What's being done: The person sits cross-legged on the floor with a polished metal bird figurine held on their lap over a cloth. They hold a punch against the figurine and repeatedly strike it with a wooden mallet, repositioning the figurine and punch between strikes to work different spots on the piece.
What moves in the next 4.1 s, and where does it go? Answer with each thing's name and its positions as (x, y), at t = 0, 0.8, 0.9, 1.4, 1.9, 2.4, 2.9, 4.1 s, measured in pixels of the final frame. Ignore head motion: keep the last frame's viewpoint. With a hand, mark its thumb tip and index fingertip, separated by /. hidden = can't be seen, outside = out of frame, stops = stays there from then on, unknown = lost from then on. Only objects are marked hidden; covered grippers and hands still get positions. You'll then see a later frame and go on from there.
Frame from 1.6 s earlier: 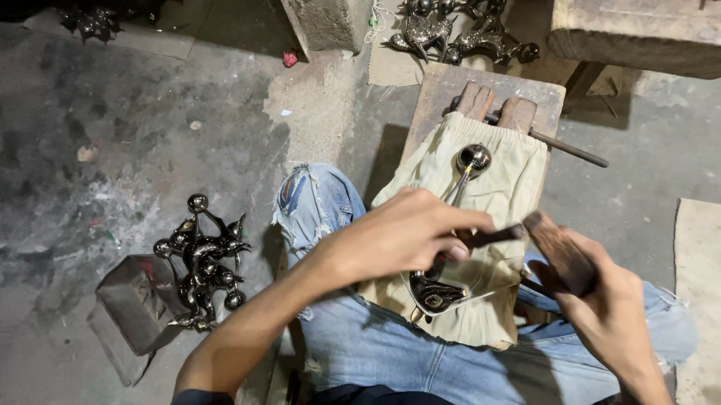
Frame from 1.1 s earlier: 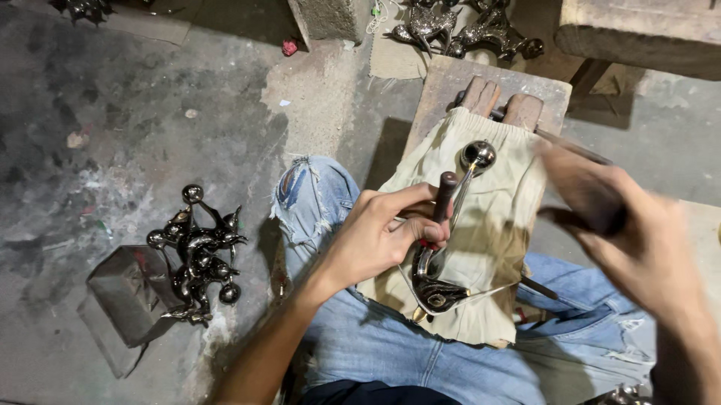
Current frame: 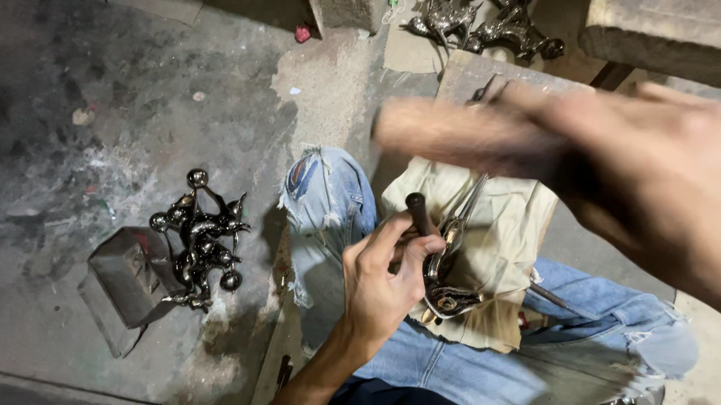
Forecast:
wooden mallet: (479, 141) (604, 146) (657, 127) (639, 204) (595, 228) (686, 191) (500, 165) (534, 109)
metal punch with red tip: (424, 223) (445, 225) (449, 228) (474, 226) (495, 237) (431, 213) (436, 215) (427, 234)
left hand: (431, 236)/(425, 226) (430, 239)/(444, 212) (429, 241)/(446, 216) (446, 241)/(472, 222) (458, 245)/(494, 227) (425, 227)/(440, 216) (419, 227)/(441, 215) (421, 242)/(425, 228)
right hand: (565, 175)/(497, 114) (581, 189)/(596, 108) (578, 186)/(620, 93) (585, 242)/(597, 175) (567, 259)/(590, 218) (595, 197)/(635, 180) (545, 180)/(528, 100) (552, 181)/(511, 100)

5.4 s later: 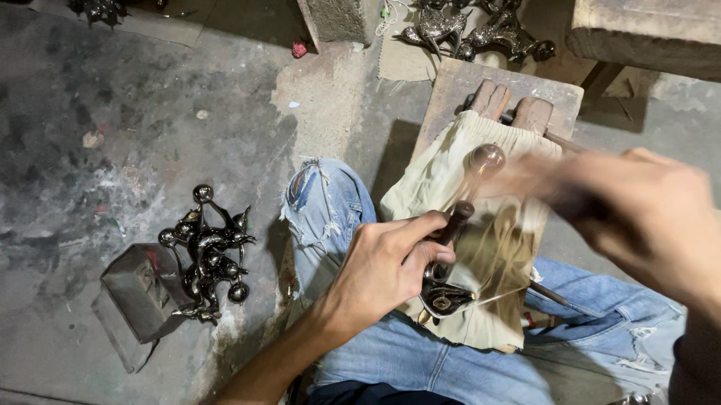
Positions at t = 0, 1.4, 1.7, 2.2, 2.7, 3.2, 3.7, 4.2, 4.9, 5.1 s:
wooden mallet: (541, 186) (555, 155) (512, 111) (402, 133) (433, 119) (441, 210) (496, 306) (624, 255) (600, 248) (592, 244)
metal punch with red tip: (452, 230) (414, 221) (418, 223) (401, 232) (409, 228) (401, 242) (387, 312) (409, 320) (415, 316) (411, 310)
thin cord loop: (471, 304) (471, 304) (471, 304) (471, 304) (471, 304) (471, 304) (471, 304) (463, 257) (488, 219) (497, 205)
left hand: (436, 245)/(446, 223) (425, 239)/(426, 228) (420, 236)/(425, 231) (414, 243)/(416, 240) (418, 241)/(418, 237) (404, 247)/(408, 239) (417, 318)/(392, 311) (450, 313)/(414, 320) (440, 315)/(434, 279) (438, 310)/(432, 279)
right hand: (555, 201)/(558, 157) (544, 198)/(556, 140) (522, 157)/(510, 98) (487, 164)/(419, 115) (474, 152)/(424, 82) (502, 214)/(459, 157) (474, 325)/(495, 286) (522, 255)/(560, 252) (576, 283)/(618, 252) (566, 276)/(605, 248)

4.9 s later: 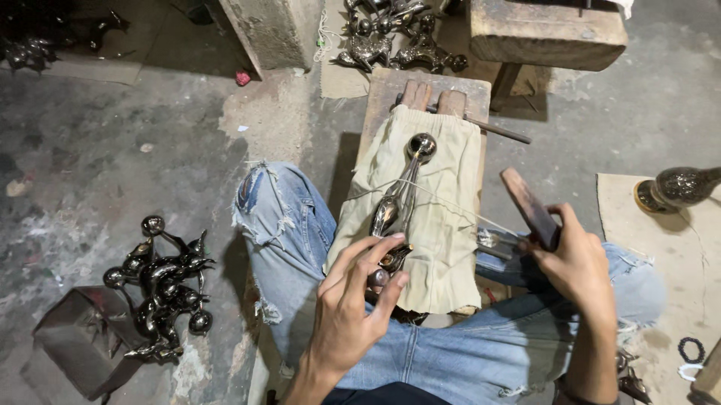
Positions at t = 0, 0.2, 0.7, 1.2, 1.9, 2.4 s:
wooden mallet: (531, 209) (523, 206) (536, 218) (449, 147) (404, 65) (434, 99)
metal punch with red tip: (379, 280) (375, 278) (390, 308) (400, 358) (413, 357) (408, 395)
polished metal bird figurine: (388, 213) (386, 216) (391, 234) (394, 265) (395, 269) (394, 289)
thin cord loop: (434, 196) (438, 179) (426, 189) (412, 213) stops
wooden vise with metal rod: (435, 99) (435, 99) (435, 99) (435, 99) (435, 116) (426, 131)
cream cloth: (422, 208) (422, 208) (422, 208) (422, 208) (409, 220) (406, 227)
left hand: (401, 276)/(390, 240) (400, 275)/(389, 245) (388, 299)/(382, 266) (407, 345)/(403, 312) (427, 346)/(415, 307) (413, 374)/(407, 349)
right hand: (518, 244)/(545, 211) (508, 238)/(534, 207) (512, 249)/(535, 229) (443, 185)/(458, 150) (380, 97)/(394, 53) (416, 135)/(429, 93)

